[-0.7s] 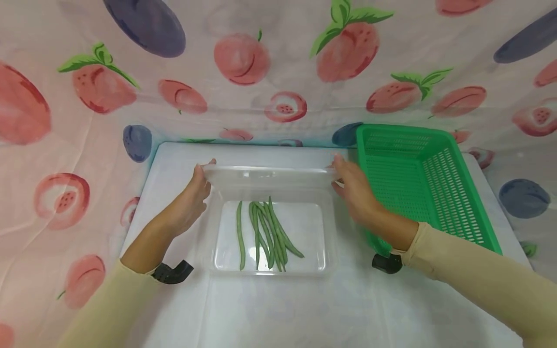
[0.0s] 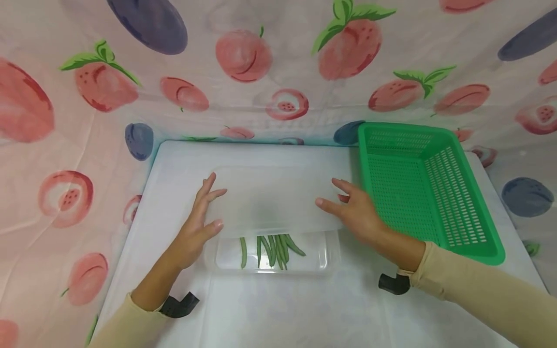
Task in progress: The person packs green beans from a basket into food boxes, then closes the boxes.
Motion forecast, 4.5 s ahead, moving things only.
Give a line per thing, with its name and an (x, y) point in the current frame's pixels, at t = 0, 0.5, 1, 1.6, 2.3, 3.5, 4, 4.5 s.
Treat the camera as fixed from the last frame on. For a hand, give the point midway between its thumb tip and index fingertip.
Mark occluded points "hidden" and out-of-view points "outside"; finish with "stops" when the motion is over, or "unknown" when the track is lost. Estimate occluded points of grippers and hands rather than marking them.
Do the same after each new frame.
translucent plastic lid: (274, 200) (274, 208) (273, 221) (278, 222) (280, 226) (280, 226) (279, 226) hidden
left hand: (227, 203) (229, 218) (235, 240) (241, 240) (239, 246) (256, 245) (264, 244) unknown
right hand: (326, 189) (321, 201) (318, 236) (328, 243) (326, 249) (309, 244) unknown

